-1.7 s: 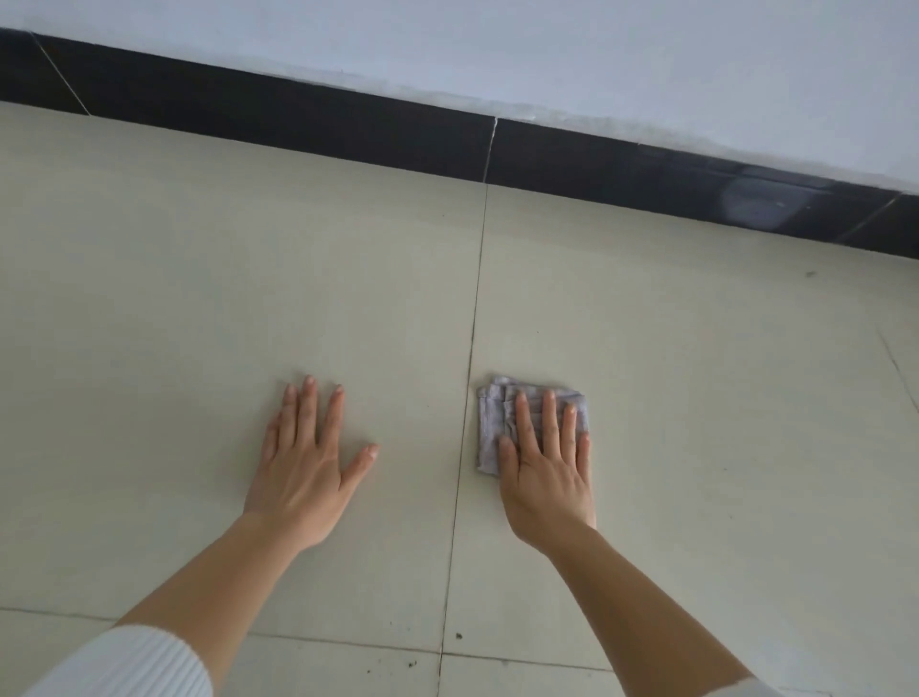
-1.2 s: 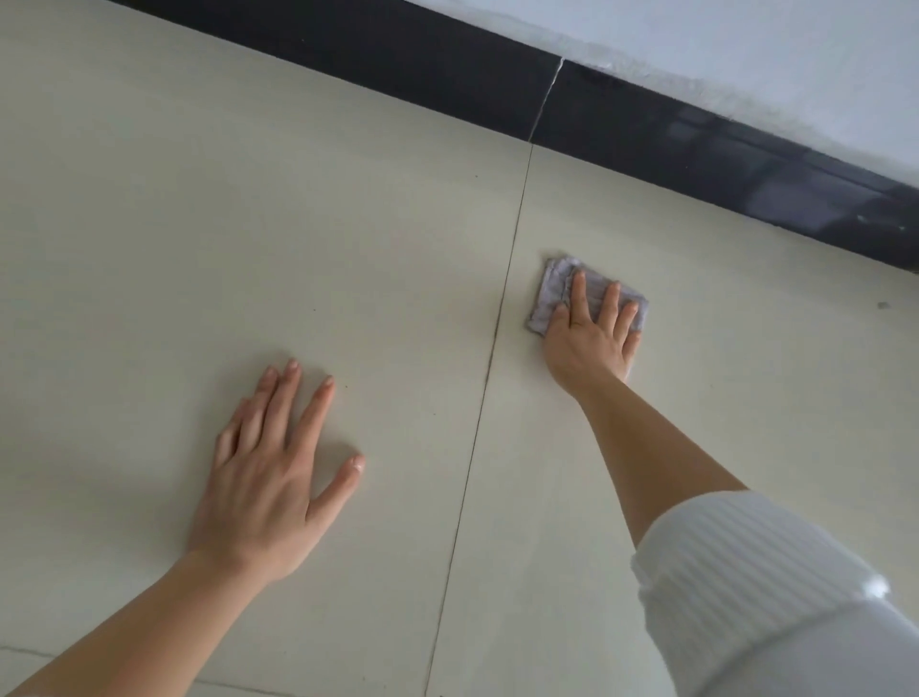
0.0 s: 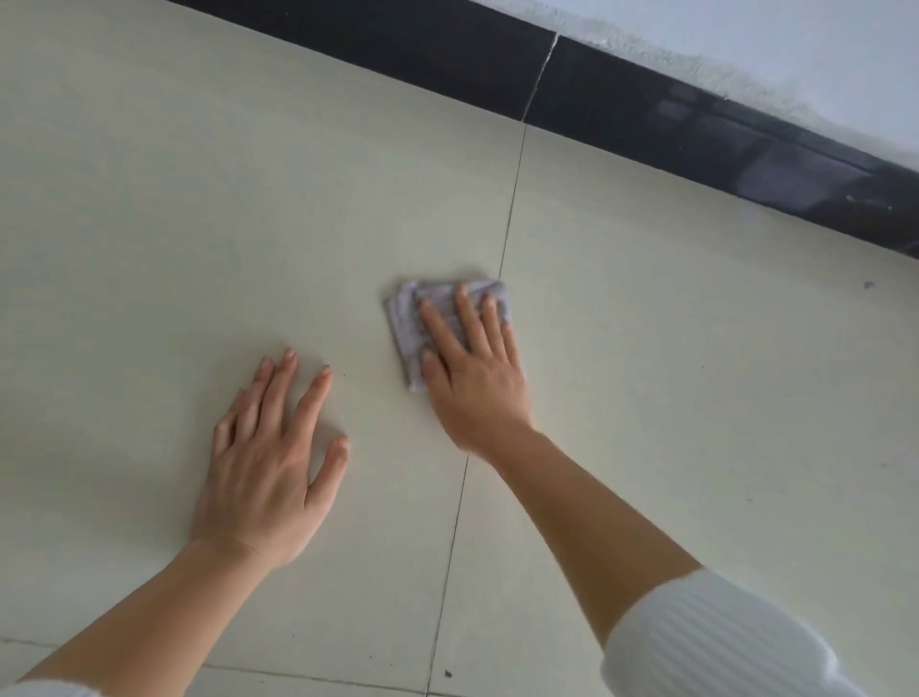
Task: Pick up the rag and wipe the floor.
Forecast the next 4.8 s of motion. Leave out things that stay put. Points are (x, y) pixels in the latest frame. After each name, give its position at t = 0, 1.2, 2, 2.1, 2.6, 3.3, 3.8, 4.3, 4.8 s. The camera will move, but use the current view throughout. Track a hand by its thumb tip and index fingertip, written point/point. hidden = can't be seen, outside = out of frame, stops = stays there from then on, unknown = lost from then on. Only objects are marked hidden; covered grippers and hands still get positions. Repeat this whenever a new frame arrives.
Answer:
folded gray-purple rag: (449, 333) (509, 631) outside outside outside (532, 658) (617, 410) (376, 475) (373, 314)
left hand: (337, 437)/(317, 374) (309, 483)/(301, 399) outside/(137, 661) outside/(118, 674) outside/(208, 593) (182, 488)/(161, 409) (175, 445)/(154, 380) stops
right hand: (426, 344)/(427, 292) (494, 639)/(516, 563) outside outside/(604, 663) outside (514, 666)/(538, 587) (588, 403)/(626, 371) (380, 500)/(367, 433) (350, 318)/(370, 267)

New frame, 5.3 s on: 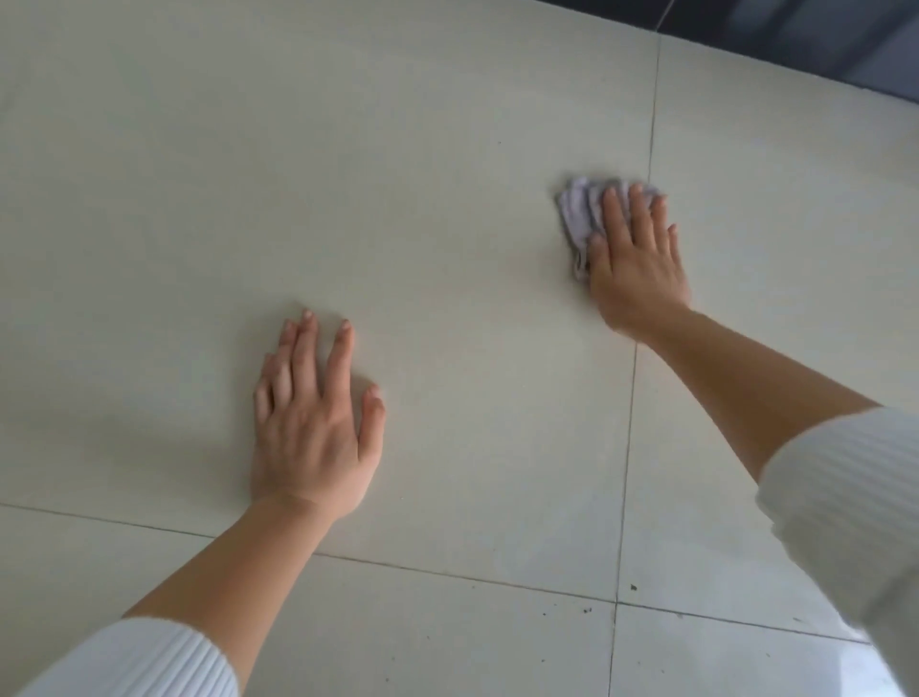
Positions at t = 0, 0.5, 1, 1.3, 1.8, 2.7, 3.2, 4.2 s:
folded gray-purple rag: (610, 227) (395, 268) (571, 312) (410, 548) (553, 543) (483, 628) (466, 584) (455, 319)
left hand: (366, 388)/(335, 328) (365, 387)/(335, 330) (366, 393)/(337, 331) (369, 403)/(342, 338) outside/(218, 612) outside/(239, 611) (156, 640)/(93, 563) (65, 410)/(15, 349)
right hand: (599, 233)/(618, 183) (392, 282)/(377, 224) (549, 326)/(566, 271) (404, 584)/(393, 507) (521, 564)/(548, 493) (449, 652)/(473, 568) (459, 621)/(465, 523) (415, 328)/(459, 285)

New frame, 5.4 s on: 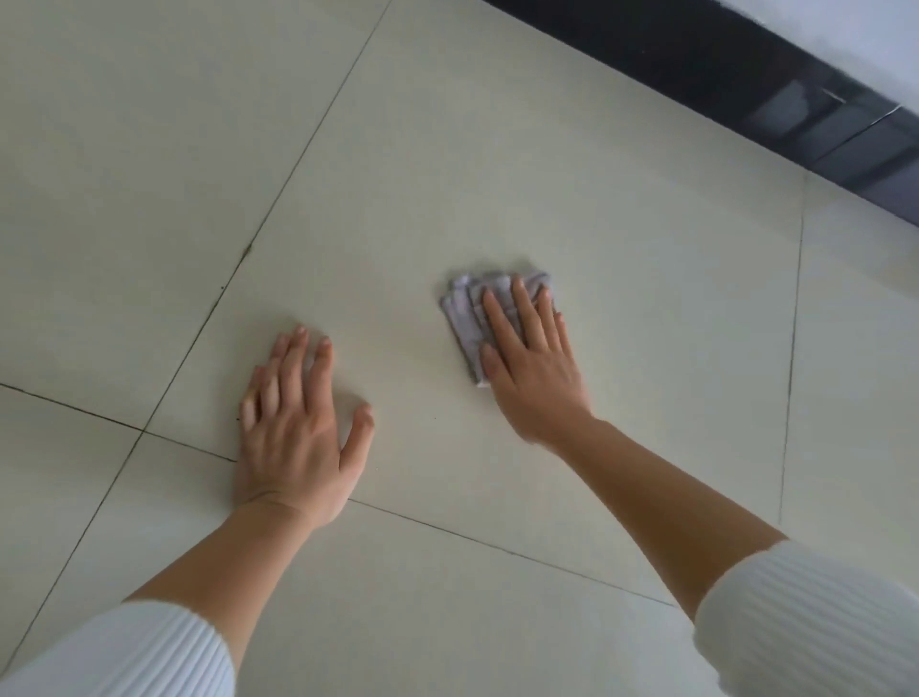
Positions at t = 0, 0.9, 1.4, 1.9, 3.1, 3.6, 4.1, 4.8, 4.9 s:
folded gray-purple rag: (500, 323) (485, 244) (590, 230) (528, 353) (464, 505) (658, 582) (451, 646) (592, 594) (482, 583)
left hand: (358, 403)/(317, 348) (359, 406)/(315, 350) (358, 407)/(314, 350) (361, 408)/(318, 349) (309, 465)/(272, 378) (299, 473)/(269, 386) (295, 478)/(264, 396) (279, 525)/(250, 432) (275, 526)/(251, 432)
right hand: (486, 342)/(490, 286) (476, 262)/(476, 216) (561, 237)/(587, 207) (540, 381)/(518, 332) (431, 534)/(459, 471) (639, 595)/(674, 543) (421, 687)/(447, 607) (554, 593)/(610, 553) (447, 599)/(487, 531)

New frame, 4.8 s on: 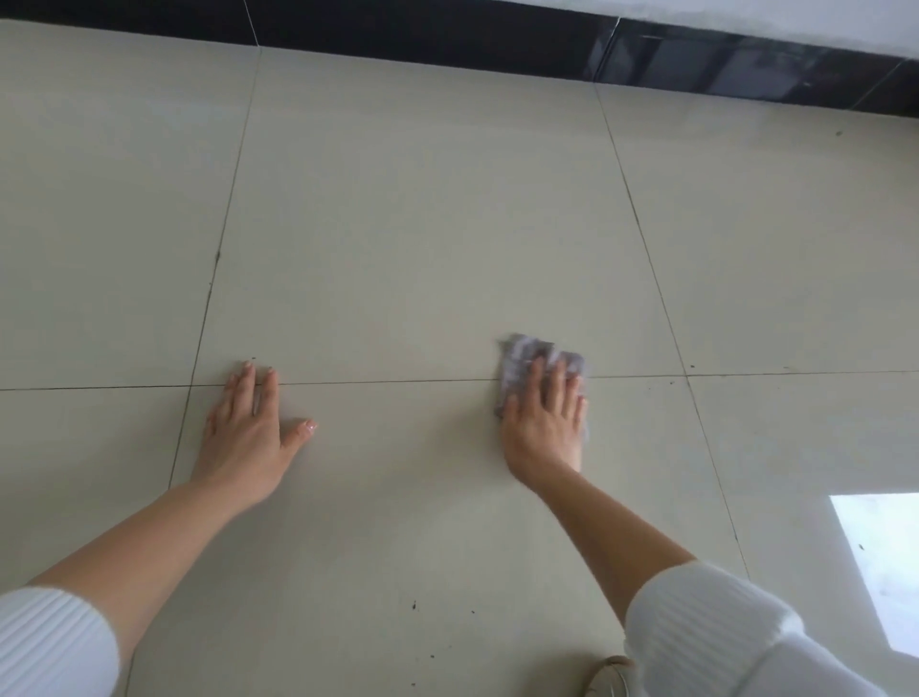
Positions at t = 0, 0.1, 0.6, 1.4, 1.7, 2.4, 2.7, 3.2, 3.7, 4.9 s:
folded gray-purple rag: (541, 382) (462, 400) (442, 396) (302, 421) (354, 273) (247, 232) (235, 364) (274, 208) (241, 146) (151, 137)
left hand: (308, 414)/(265, 364) (305, 416)/(265, 363) (219, 414)/(169, 374) (148, 385)/(104, 353) (110, 314)/(74, 288) (122, 307)/(93, 277) stops
right hand: (516, 391)/(543, 353) (441, 415)/(453, 368) (444, 416)/(439, 377) (316, 443)/(294, 407) (349, 288)/(352, 248) (229, 251)/(229, 215) (221, 390)/(225, 352) (259, 224)/(267, 192) (217, 160)/(228, 132) (128, 150)/(128, 121)

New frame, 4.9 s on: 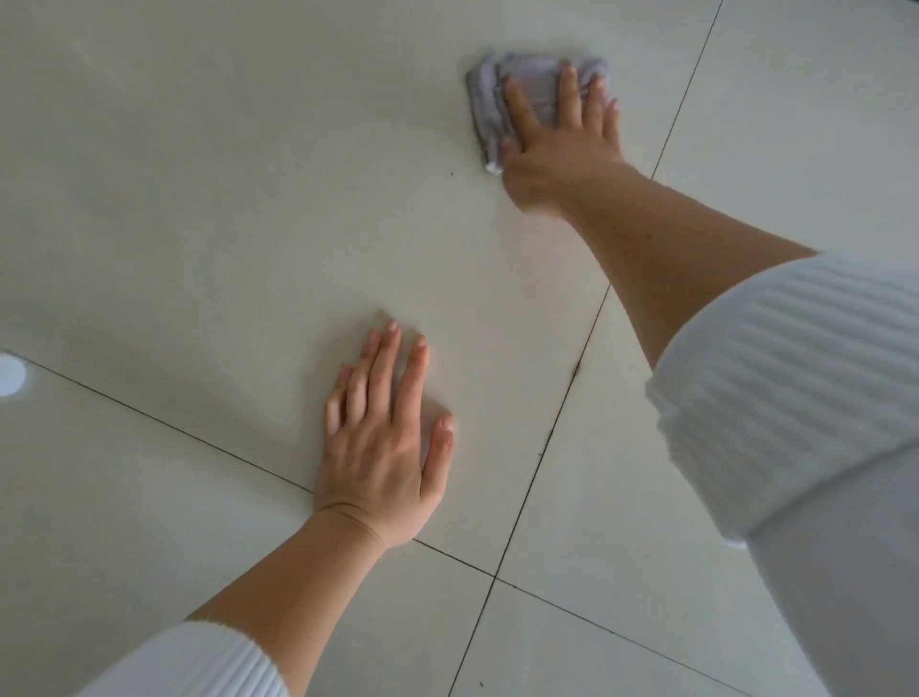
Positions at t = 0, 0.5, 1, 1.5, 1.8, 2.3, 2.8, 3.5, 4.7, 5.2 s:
folded gray-purple rag: (536, 111) (511, 308) (490, 576) (736, 601) (748, 425) (585, 566) outside outside (441, 468) (166, 650)
left hand: (438, 411)/(409, 340) (442, 409)/(415, 337) (430, 420)/(413, 339) (397, 477)/(358, 389) (401, 476)/(358, 386) (402, 480)/(364, 389) (409, 495)/(371, 396) (236, 585)/(246, 483) outside (13, 558)/(9, 448)
right hand: (501, 131)/(511, 72) (508, 340)/(488, 279) (463, 622)/(461, 529) (713, 622)/(750, 550) (694, 421)/(744, 372) (585, 611)/(580, 531) outside/(862, 686) outside (398, 482)/(443, 423) outside/(165, 636)

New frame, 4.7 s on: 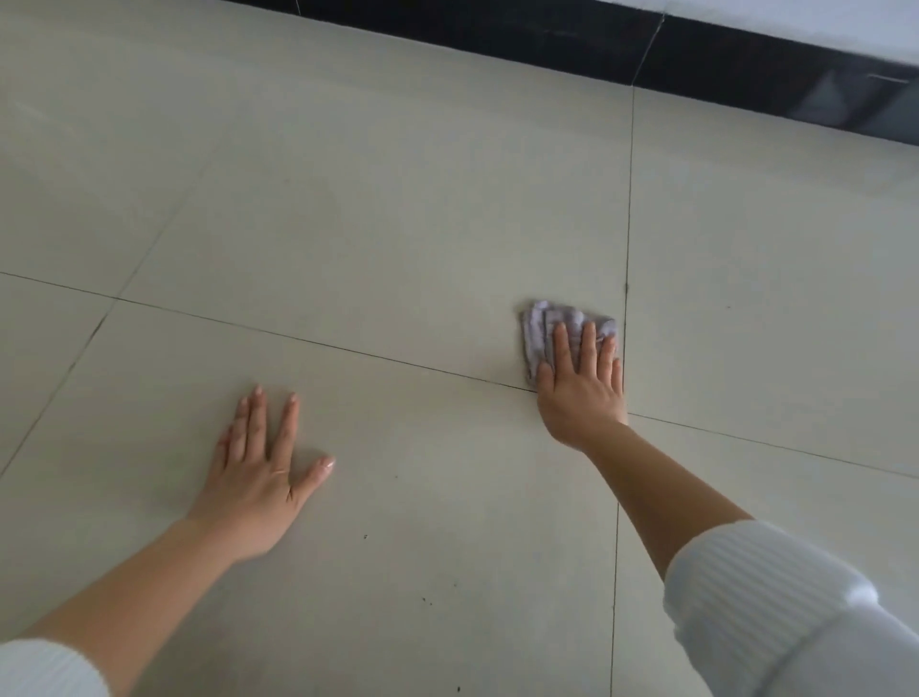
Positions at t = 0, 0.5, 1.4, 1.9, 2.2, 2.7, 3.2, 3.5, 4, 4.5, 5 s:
folded gray-purple rag: (569, 348) (403, 521) (451, 309) (480, 250) (403, 332) (497, 256) (446, 184) (432, 239) (370, 132) (409, 171) (363, 299)
left hand: (328, 456)/(267, 392) (304, 444)/(266, 389) (271, 369)/(243, 328) (291, 262)/(268, 236) (290, 265)/(267, 235) (290, 264)/(268, 236) (290, 264)/(267, 233) (289, 264)/(268, 236) stops
right hand: (544, 363)/(561, 323) (432, 558)/(397, 515) (448, 336)/(451, 293) (455, 253)/(464, 249) (383, 355)/(382, 343) (474, 262)/(504, 233) (425, 193)/(439, 165) (426, 256)/(428, 226) (347, 141)/(362, 112) (401, 181)/(409, 153) (352, 318)/(358, 284)

